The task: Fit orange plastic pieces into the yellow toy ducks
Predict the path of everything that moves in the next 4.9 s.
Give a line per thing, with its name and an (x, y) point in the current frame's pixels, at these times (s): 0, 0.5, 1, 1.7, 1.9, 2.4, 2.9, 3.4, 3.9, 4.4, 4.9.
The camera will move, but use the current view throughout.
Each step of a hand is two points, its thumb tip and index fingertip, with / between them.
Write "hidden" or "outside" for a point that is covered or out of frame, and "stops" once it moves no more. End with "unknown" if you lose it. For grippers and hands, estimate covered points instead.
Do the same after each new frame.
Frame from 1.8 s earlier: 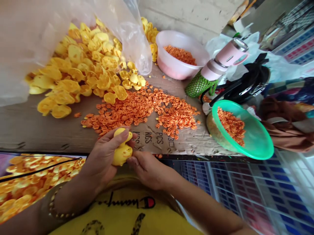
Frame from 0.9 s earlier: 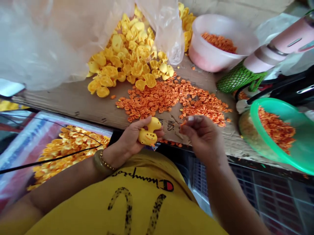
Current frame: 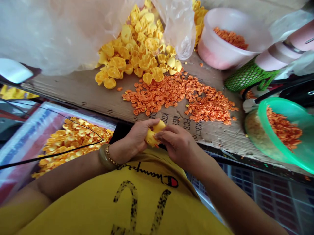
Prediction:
yellow toy duck: (154, 135) (155, 128) (155, 117) (124, 111) hidden hidden hidden hidden hidden hidden hidden
yellow toy duck: (153, 76) (153, 76) (153, 76) (153, 76) (150, 74) (151, 105) (145, 120) (153, 123) (160, 118) (164, 125) (165, 126)
small orange plastic piece: hidden hidden hidden hidden hidden hidden hidden (166, 126) (169, 117) (181, 119) (177, 119)
left hand: (160, 121)/(161, 124) (161, 115)/(161, 115) (158, 114)/(163, 117) (128, 104)/(131, 104) (113, 135)/(113, 138) (153, 85)/(151, 91) (151, 109)/(153, 106) (158, 111)/(161, 112) (164, 105)/(164, 108) (180, 116)/(171, 115) (178, 118)/(177, 117)
right hand: (161, 137)/(153, 139) (162, 135)/(160, 138) (155, 130)/(151, 136) (148, 96)/(148, 103) (153, 80)/(153, 62) (157, 107)/(157, 94) (168, 107)/(168, 107) (171, 124)/(162, 125) (168, 119)/(166, 115) (177, 123)/(178, 119) (179, 125)/(175, 115)

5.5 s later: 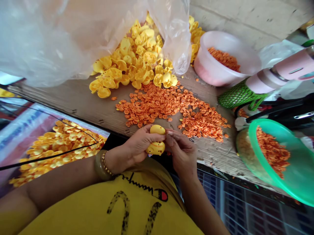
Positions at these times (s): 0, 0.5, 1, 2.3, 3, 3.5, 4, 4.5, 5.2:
yellow toy duck: (156, 142) (157, 143) (152, 142) (149, 143) (148, 142) (149, 142) (158, 139) (154, 129) (150, 141)
small orange plastic piece: (167, 133) (179, 137) (196, 146) (158, 148) (157, 148) hidden hidden hidden hidden
left hand: (168, 139)/(167, 133) (169, 139)/(167, 134) (153, 127)/(160, 130) (151, 128)/(154, 132) (150, 127)/(154, 131) (154, 126)/(153, 130) (169, 130)/(162, 130) (159, 118)/(157, 118) (152, 127)/(160, 133)
right hand: (168, 138)/(167, 135) (182, 136)/(179, 138) (194, 142)/(191, 140) (160, 150)/(158, 150) (164, 145)/(162, 141) (154, 148)/(157, 162) (160, 148)/(160, 166) (176, 134)/(173, 142) (181, 122)/(180, 126)

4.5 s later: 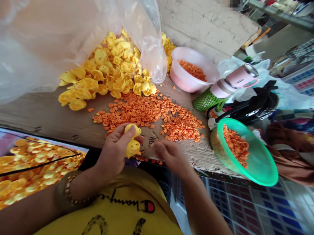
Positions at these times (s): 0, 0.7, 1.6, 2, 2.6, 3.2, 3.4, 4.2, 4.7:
yellow toy duck: (132, 142) (131, 152) (131, 155) (130, 155) (128, 156) (130, 155) (133, 154) (118, 134) (120, 122)
small orange plastic piece: hidden (161, 128) (144, 148) (134, 160) (131, 160) hidden hidden hidden hidden
left hand: (138, 129)/(136, 129) (133, 137)/(141, 143) (134, 144)/(134, 149) (133, 141)/(134, 146) (132, 142)/(133, 148) (129, 145)/(135, 148) (131, 149)/(138, 155) (113, 128)/(122, 135) (123, 112)/(124, 117)
right hand: (156, 142)/(155, 150) (161, 129)/(160, 133) (141, 162)/(134, 165) (140, 159)/(135, 159) (136, 163)/(128, 166) (132, 165)/(133, 174) (130, 166)/(135, 178) (115, 145)/(118, 156) (121, 133)/(124, 139)

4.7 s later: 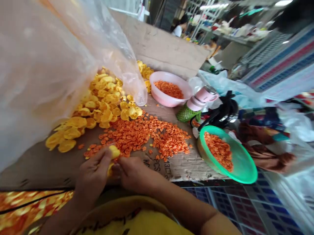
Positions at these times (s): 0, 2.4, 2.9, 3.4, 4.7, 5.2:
yellow toy duck: hidden (91, 150) (91, 151) (88, 154) (129, 167) (120, 175)
right hand: (115, 170)/(119, 174) (96, 161)/(98, 147) (94, 162)/(98, 151) (144, 144)/(145, 144) (130, 148)/(133, 151) (138, 170)/(140, 168)

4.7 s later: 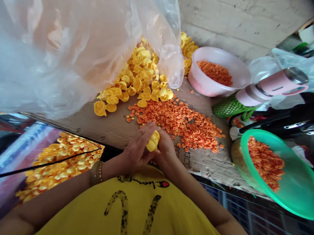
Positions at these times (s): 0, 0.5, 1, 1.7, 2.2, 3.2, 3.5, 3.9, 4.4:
yellow toy duck: (153, 141) (141, 146) (140, 147) (138, 146) (141, 149) (144, 147) (143, 150) (140, 155) (139, 161)
small orange plastic piece: hidden (155, 148) (148, 151) (145, 151) hidden hidden hidden hidden hidden
small orange plastic piece: hidden hidden hidden hidden hidden hidden hidden (149, 152) (146, 162)
left hand: (156, 155)/(156, 133) (142, 132)/(148, 134) (140, 134)/(146, 137) (138, 132)/(141, 135) (145, 133)/(147, 137) (146, 134)/(151, 136) (147, 136)/(153, 140) (144, 139)/(147, 143) (147, 144)/(144, 149)
right hand: (154, 126)/(155, 130) (159, 147)/(161, 146) (152, 152)/(148, 154) (151, 150)/(147, 144) (146, 159)/(150, 168) (172, 139)/(170, 144) (173, 136)/(171, 136) (151, 153)/(152, 152) (151, 160)/(146, 165)

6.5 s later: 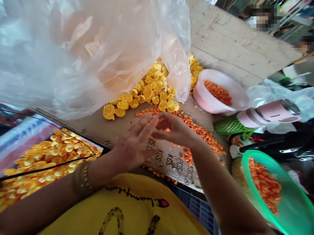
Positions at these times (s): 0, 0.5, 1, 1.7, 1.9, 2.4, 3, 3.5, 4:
yellow toy duck: (154, 113) (142, 153) (143, 155) (142, 161) (141, 161) (148, 163) (152, 166) (152, 169) (150, 169)
small orange plastic piece: hidden hidden (155, 161) (148, 169) (150, 169) hidden hidden hidden hidden
small orange plastic piece: hidden hidden hidden hidden hidden hidden (184, 154) (163, 166) (159, 169)
left hand: (157, 151)/(158, 123) (150, 144)/(147, 141) (151, 144)/(150, 148) (150, 149)/(148, 154) (151, 149)/(146, 149) (163, 155)/(157, 153) (160, 152)/(161, 152) (168, 164)/(160, 159) (155, 153)/(159, 161)
right hand: (153, 132)/(152, 120) (160, 136)/(161, 137) (160, 162)/(157, 162) (152, 171)/(149, 174) (164, 163)/(157, 169) (151, 177)/(153, 188) (185, 158)/(183, 156) (161, 171)/(163, 169) (163, 170)/(163, 167)

